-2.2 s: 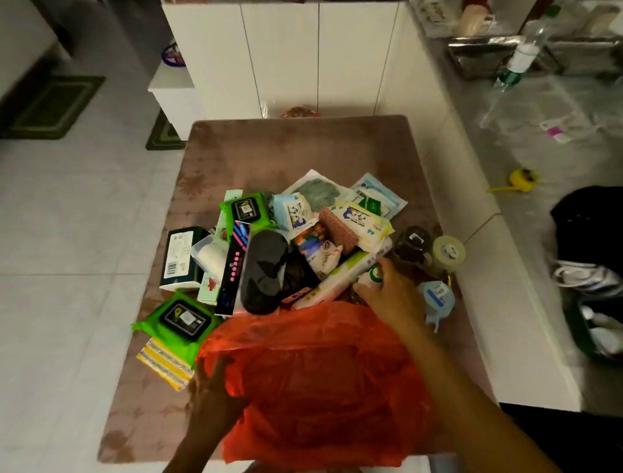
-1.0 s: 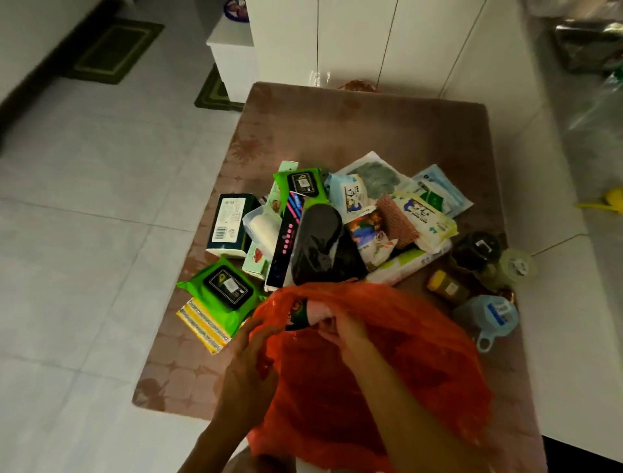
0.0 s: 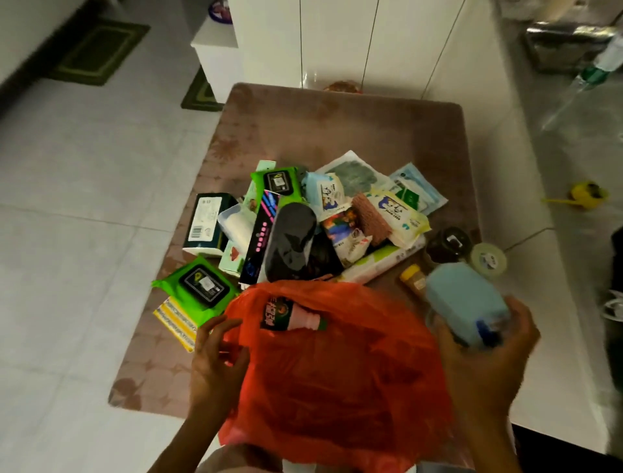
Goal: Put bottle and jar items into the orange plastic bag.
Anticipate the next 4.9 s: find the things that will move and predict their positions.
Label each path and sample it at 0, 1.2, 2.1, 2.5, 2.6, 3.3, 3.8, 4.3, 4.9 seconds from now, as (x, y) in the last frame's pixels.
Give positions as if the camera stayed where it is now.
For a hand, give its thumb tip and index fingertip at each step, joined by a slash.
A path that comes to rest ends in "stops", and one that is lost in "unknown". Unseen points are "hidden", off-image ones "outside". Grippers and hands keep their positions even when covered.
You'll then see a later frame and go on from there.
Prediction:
light blue octagonal cup: (466, 303) (274, 358) (275, 351) stops
small jar with yellow lid: (415, 279) (416, 278) (303, 336) (314, 338) stops
cream cup with gold handle: (487, 260) (487, 260) (487, 260) (487, 260) (484, 259) (440, 316) (352, 320) (350, 319) (348, 312)
orange plastic bag: (336, 373) (333, 370) (339, 361) (336, 364) (335, 365) (330, 370) (330, 368) (329, 362) (333, 353)
left hand: (248, 353)/(242, 322) (258, 374)/(257, 334) (268, 362)/(262, 325) unknown
right hand: (429, 320)/(501, 297) (410, 281)/(421, 266) (304, 344)/(299, 328) (415, 280)/(420, 267) (466, 269)/(490, 263) (437, 362)/(431, 347) (365, 354)/(360, 350) (381, 332)/(385, 311) (438, 257)/(467, 224)

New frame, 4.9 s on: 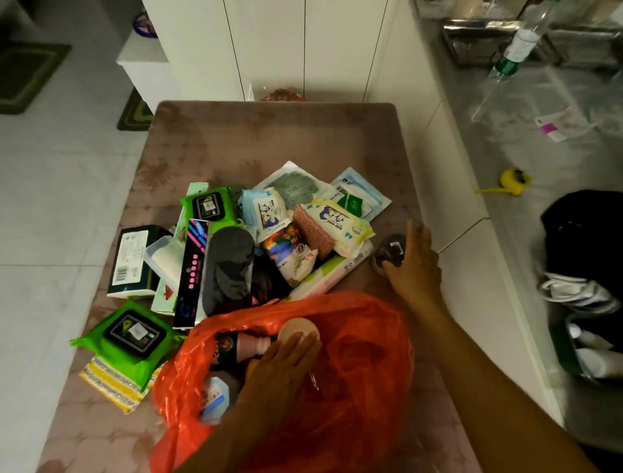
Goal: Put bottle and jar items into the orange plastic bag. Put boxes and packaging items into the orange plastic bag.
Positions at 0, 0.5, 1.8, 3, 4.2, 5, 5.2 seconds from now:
dark translucent cup with handle: (391, 254) (385, 306) (350, 340) (334, 344) (340, 332) stops
black package with pink dots: (216, 272) (216, 272) (216, 272) (215, 268) (304, 410) (299, 432) (281, 436)
orange plastic bag: (284, 385) (284, 385) (281, 383) (306, 387) (296, 385) (290, 397) (290, 397)
left hand: (297, 400)/(315, 354) (288, 393)/(314, 347) (357, 353)/(346, 333) (200, 300)/(174, 292) outside/(272, 462) (217, 392)/(219, 380) (138, 353)/(123, 359)
right hand: (382, 264)/(405, 226) (375, 315)/(406, 277) (401, 366)/(398, 390) (342, 368)/(343, 340) unknown

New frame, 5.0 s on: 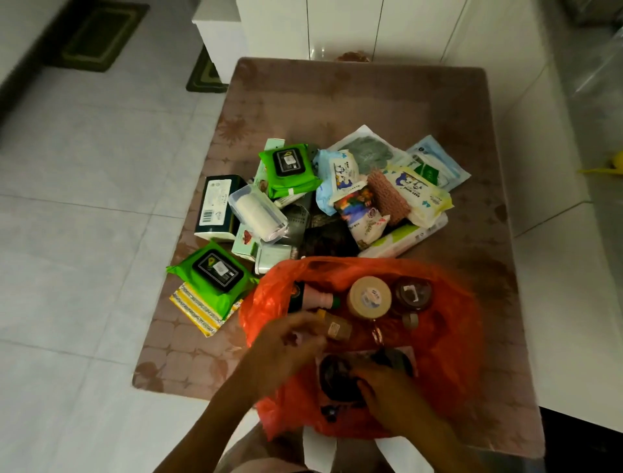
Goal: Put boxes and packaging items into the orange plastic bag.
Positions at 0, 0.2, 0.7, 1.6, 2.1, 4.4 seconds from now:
black package with pink dots: (362, 379) (349, 378) (352, 376) hidden hidden hidden
green wipes pack with black lid: (214, 275) (213, 275) (199, 262) (356, 379) (354, 370) (353, 372)
yellow striped sponge cloth: (200, 309) (200, 309) (200, 309) (200, 309) (202, 297) (295, 377)
tan woven sponge: hidden hidden (229, 268) (229, 268) (229, 268) (204, 255)
orange plastic bag: (360, 346) (360, 346) (360, 346) (358, 346) (327, 335) (327, 335)
left hand: (303, 326)/(303, 317) (225, 285)/(211, 289) (211, 259)/(213, 261) (278, 341)/(281, 322) (200, 306)/(205, 298) (199, 257)/(199, 259)
right hand: (356, 375)/(345, 365) (358, 351)/(351, 355) (388, 361)/(379, 360) (375, 395)/(363, 361) (356, 376)/(350, 365) (351, 334)/(351, 337)

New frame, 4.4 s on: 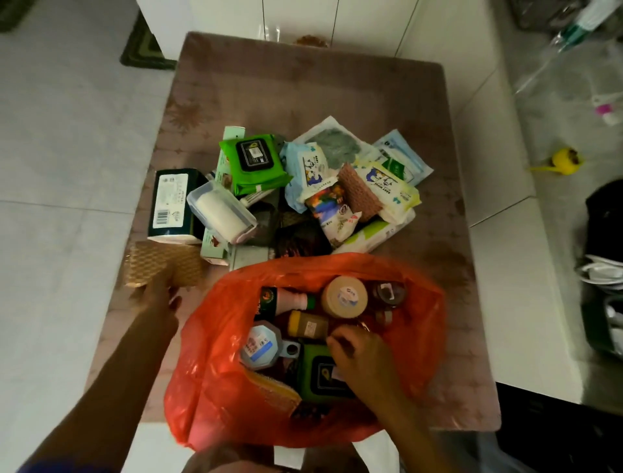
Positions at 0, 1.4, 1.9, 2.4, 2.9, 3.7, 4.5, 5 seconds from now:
tan woven sponge: (163, 265) (387, 365) stops
black plastic bundle: (302, 239) (308, 226) (320, 246) (304, 208) (318, 314) (302, 312) (322, 309) (322, 309)
lint roller with clear cover: (222, 212) (222, 212) (222, 212) (222, 212) (222, 212) (222, 211) (260, 261) (347, 360)
orange plastic bag: (307, 351) (348, 337) (358, 344) (352, 350) (350, 335) (335, 337) (335, 337) (344, 338)
left hand: (157, 268)/(157, 269) (308, 245)/(300, 223) (315, 270)/(303, 241) (324, 245)/(297, 202) (301, 317)/(313, 284) (232, 224)/(218, 226) (268, 299)/(259, 282) (317, 388)/(305, 356)
right hand: (332, 339)/(332, 342) (395, 318)/(399, 288) (446, 308)/(427, 310) (442, 304)/(434, 305) (476, 293)/(516, 267) (304, 326)/(302, 303) (398, 320)/(437, 258) (380, 387)/(363, 365)

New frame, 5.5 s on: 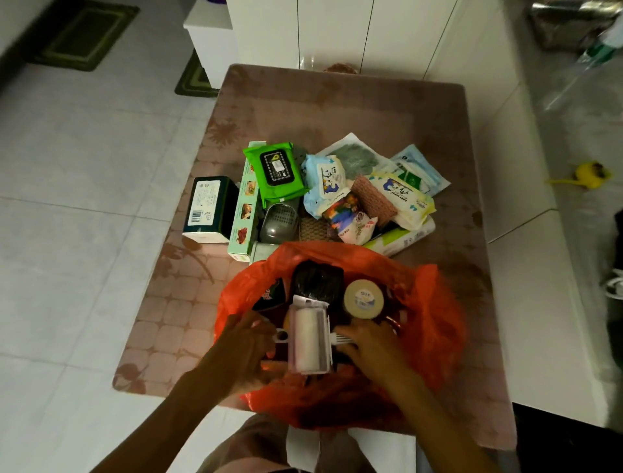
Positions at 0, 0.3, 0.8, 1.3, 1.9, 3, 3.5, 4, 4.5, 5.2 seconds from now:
lint roller with clear cover: (311, 339) (316, 344) (316, 344) (316, 344) (316, 344) (316, 344) (316, 344) (282, 345) (289, 347) (289, 347)
white and green wrapped roll: (400, 238) (400, 238) (400, 238) (397, 237) (372, 238) (337, 320) (340, 314) stops
small pale green container: (264, 253) (264, 253) (264, 253) (264, 253) (264, 253) hidden hidden hidden (270, 254) (242, 211)
left hand: (285, 364)/(277, 350) (285, 348)/(259, 360) (263, 357)/(264, 327) (289, 296)/(291, 282) (251, 306)/(254, 277) (260, 291)/(277, 245) (260, 285)/(279, 243) (260, 286)/(287, 251) (278, 260)/(283, 235) (258, 229)/(237, 184)
right hand: (340, 346)/(338, 341) (381, 355)/(392, 328) (368, 336)/(365, 285) (374, 247)/(365, 234) (379, 243)/(375, 213) (325, 338)/(334, 304) (328, 333)/(324, 301) (277, 370)/(281, 337) (338, 304)/(336, 299) (374, 315)/(370, 309)

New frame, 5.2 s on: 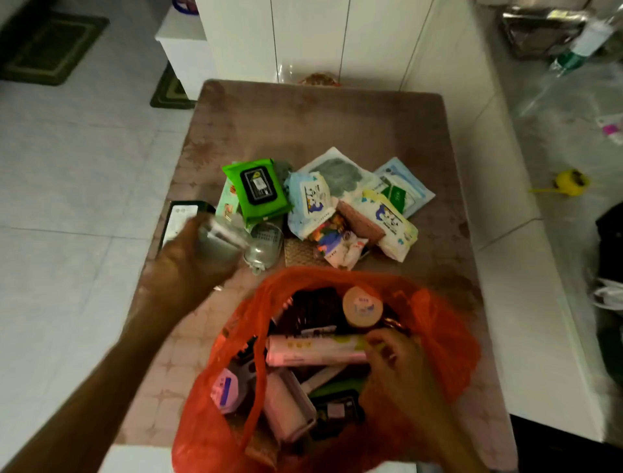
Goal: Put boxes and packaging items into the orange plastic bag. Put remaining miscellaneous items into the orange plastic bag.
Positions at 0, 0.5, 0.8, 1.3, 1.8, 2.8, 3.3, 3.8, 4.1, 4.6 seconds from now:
small pale green container: (222, 241) (340, 374) (333, 374) stops
long pale green box: (227, 208) (227, 208) (227, 208) (221, 221) (139, 255) (362, 342) (339, 334) (337, 329) (303, 332) (303, 332)
dark green tissue pack with barcode: (185, 224) (185, 224) (185, 224) (185, 224) (185, 224) (185, 224) (185, 224) (183, 230) (190, 259) (379, 330)
orange plastic bag: (321, 373) (321, 373) (341, 370) (337, 360) (337, 360) (338, 366) (336, 354) stops
left hand: (239, 262)/(214, 216) (345, 419)/(364, 368) (291, 286)/(291, 275) (230, 261)/(208, 269) (118, 335)/(110, 318) (223, 339)/(219, 285) (189, 279)/(181, 259) (199, 238)/(163, 227) (223, 310)/(170, 245) (265, 393)/(256, 331)
right hand: (367, 345)/(363, 338) (404, 337)/(399, 327) (365, 353)/(361, 342) (372, 355)/(366, 345) (369, 318)/(364, 297) (334, 351)/(328, 313) (330, 342)/(320, 315) (352, 352)/(346, 330) (313, 327)/(322, 290) (369, 351)/(388, 300)

